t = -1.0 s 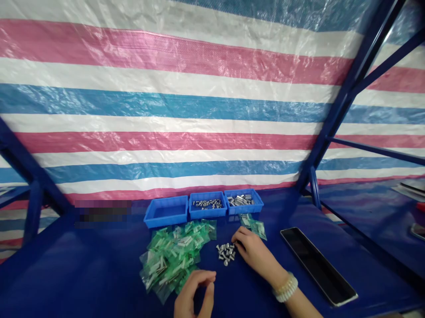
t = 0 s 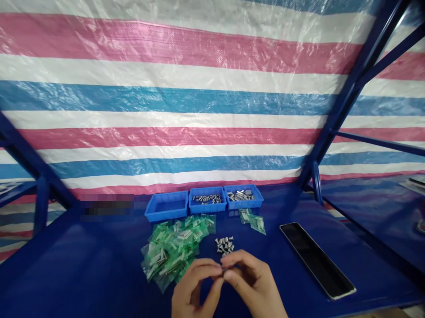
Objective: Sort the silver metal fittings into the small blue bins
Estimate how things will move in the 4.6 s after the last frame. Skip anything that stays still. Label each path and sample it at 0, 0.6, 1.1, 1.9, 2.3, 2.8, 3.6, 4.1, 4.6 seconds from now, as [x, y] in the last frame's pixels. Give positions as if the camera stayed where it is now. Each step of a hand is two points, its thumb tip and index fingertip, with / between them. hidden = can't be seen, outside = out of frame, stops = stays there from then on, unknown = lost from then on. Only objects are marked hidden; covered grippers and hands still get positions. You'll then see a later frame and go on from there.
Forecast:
short silver screw: [222, 271] [221, 268] [208, 191] hidden hidden hidden hidden hidden hidden
short silver screw: hidden hidden hidden [223, 256] [227, 267] [227, 270] hidden hidden hidden
short silver screw: hidden hidden hidden hidden hidden hidden [219, 248] [221, 253] [228, 268]
left hand: [221, 276]/[221, 278] [220, 273]/[221, 270] [208, 196]/[212, 185] [210, 260]/[216, 255] [219, 273]/[222, 263] [221, 272]/[226, 272] [214, 255]/[220, 250] [216, 255]/[222, 254] [223, 274]/[223, 262]
right hand: [222, 272]/[223, 267] [223, 266]/[214, 281] [228, 261]/[219, 274] [231, 258]/[222, 263] [228, 267]/[228, 268] [228, 265]/[224, 275] [230, 262]/[224, 269] [232, 265]/[227, 256] [231, 267]/[229, 270]

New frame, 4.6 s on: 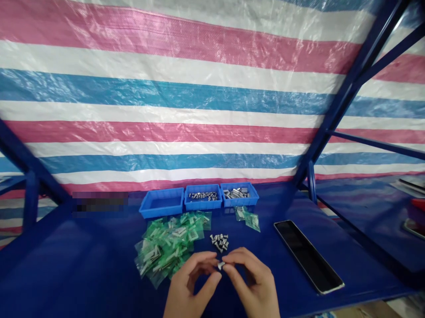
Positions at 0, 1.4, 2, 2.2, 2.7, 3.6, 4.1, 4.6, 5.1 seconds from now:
short silver screw: hidden hidden [215, 242] [217, 259] [218, 265] hidden hidden hidden hidden
short silver screw: hidden hidden hidden hidden [215, 235] [215, 235] [213, 236] [216, 261] [217, 267]
left hand: [216, 271]/[216, 259] [210, 244]/[216, 244] [207, 246]/[215, 243] [211, 263]/[216, 259] [215, 272]/[216, 265] [206, 200]/[210, 193] [212, 237]/[215, 238] [215, 261]/[212, 262] [220, 272]/[216, 269]
right hand: [224, 264]/[222, 267] [221, 270]/[213, 274] [229, 262]/[223, 246] [227, 266]/[220, 254] [224, 265]/[221, 268] [218, 271]/[210, 264] [215, 272]/[208, 272] [223, 265]/[216, 260] [221, 267]/[220, 275]

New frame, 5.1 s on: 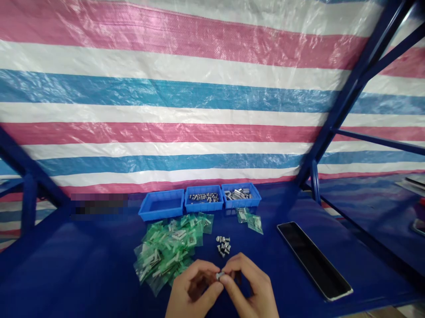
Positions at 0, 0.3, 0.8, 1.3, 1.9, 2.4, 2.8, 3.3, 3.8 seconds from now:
short silver screw: hidden hidden hidden hidden [216, 266] [214, 274] [211, 273] hidden hidden
left hand: [223, 280]/[218, 276] [218, 277]/[221, 273] [206, 221]/[213, 210] [212, 253]/[220, 254] [212, 271]/[210, 265] [209, 270]/[213, 272] unknown
right hand: [223, 274]/[223, 283] [216, 284]/[207, 285] [219, 280]/[212, 279] [232, 282]/[221, 282] [224, 271]/[216, 266] [221, 272]/[218, 278] [215, 271]/[211, 281] [217, 285]/[210, 287] [226, 288]/[213, 290]

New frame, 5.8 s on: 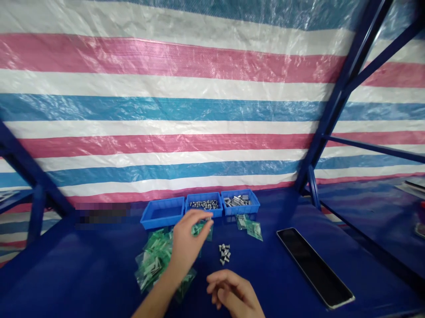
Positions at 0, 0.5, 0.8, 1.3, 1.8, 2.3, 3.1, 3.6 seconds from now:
short silver screw: hidden hidden [219, 242] [216, 270] [216, 276] [215, 276] hidden hidden
short silver screw: hidden hidden hidden hidden hidden hidden [222, 243] [216, 236]
left hand: [209, 221]/[213, 218] [217, 250]/[225, 247] [215, 245]/[222, 243] [215, 272]/[211, 269] [220, 284]/[211, 272] [215, 278]/[215, 276] [218, 245]/[227, 243] [213, 241]/[216, 243]

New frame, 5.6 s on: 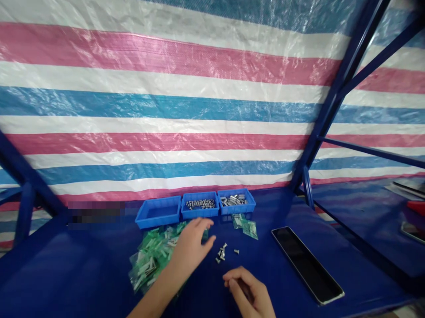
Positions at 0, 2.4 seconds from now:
left hand: [209, 235]/[214, 225] [203, 203]/[205, 191]

